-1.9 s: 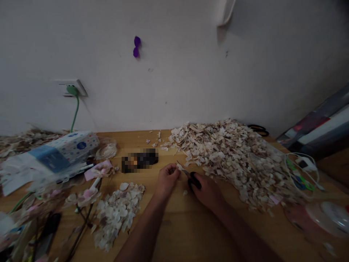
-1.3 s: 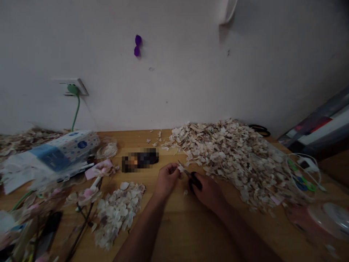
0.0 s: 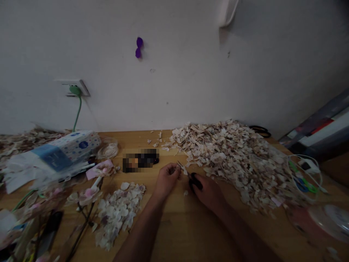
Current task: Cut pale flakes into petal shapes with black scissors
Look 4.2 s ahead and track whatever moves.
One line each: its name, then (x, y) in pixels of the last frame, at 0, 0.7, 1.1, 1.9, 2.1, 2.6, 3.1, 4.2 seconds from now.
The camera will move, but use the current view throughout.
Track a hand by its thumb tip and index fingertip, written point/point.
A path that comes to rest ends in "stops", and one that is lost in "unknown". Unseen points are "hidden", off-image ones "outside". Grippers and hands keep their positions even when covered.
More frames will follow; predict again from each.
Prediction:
black scissors: (192, 179) (192, 180) (191, 178) (191, 178) (191, 178) (191, 178) (190, 177) (201, 174)
pale flake: (182, 169) (182, 168) (181, 167) (179, 167) (179, 166) (179, 166) (180, 166) (174, 166)
left hand: (183, 167)/(181, 172) (181, 167)/(180, 169) (183, 167)/(181, 170) (181, 166)/(180, 170) (181, 166)/(180, 170) (181, 167)/(180, 170) (183, 168)/(182, 171) (171, 164)/(178, 164)
right hand: (195, 184)/(191, 179) (194, 183)/(190, 178) (194, 184)/(190, 178) (194, 184)/(191, 179) (194, 184)/(191, 178) (194, 184)/(191, 178) (194, 184)/(191, 180) (197, 176)/(193, 172)

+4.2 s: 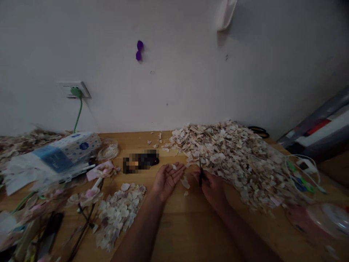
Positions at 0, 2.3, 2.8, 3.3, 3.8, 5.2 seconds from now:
black scissors: (201, 174) hidden hidden (207, 197) (194, 184) (184, 181)
pale flake: hidden hidden (208, 139) (179, 164) (174, 163) (172, 165)
left hand: (171, 165)/(178, 165) (211, 141)/(212, 136) (209, 140)/(210, 141) (182, 167)/(176, 167) (175, 166)/(172, 166) (177, 167)/(175, 167)

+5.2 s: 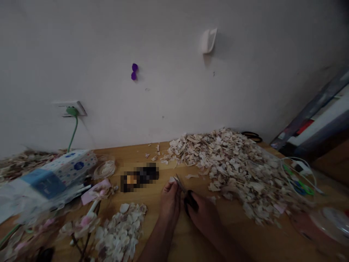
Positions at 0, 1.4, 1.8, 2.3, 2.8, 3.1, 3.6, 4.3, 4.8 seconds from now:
pale flake: (173, 180) (176, 179) (176, 178) (176, 178) (176, 179) (178, 179) stops

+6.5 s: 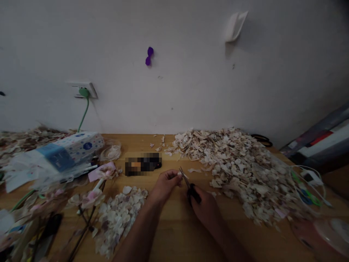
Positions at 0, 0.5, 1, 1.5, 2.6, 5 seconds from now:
left hand: (184, 176)/(183, 178) (184, 175)/(182, 179) (182, 175)/(182, 177) (183, 177)/(182, 181) (183, 177)/(181, 181) (216, 168)/(212, 169)

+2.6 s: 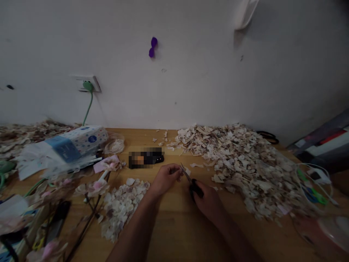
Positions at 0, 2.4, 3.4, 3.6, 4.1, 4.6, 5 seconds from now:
black scissors: (192, 183) hidden (210, 212) (198, 182) (199, 190) stops
pale flake: hidden (205, 160) (197, 176) (181, 170) (187, 172) stops
left hand: (184, 170)/(183, 174) (218, 163)/(214, 164) (200, 176)/(198, 177) (182, 170)/(179, 170) (187, 172)/(187, 174) (188, 172)/(188, 175) (190, 173)/(190, 179)

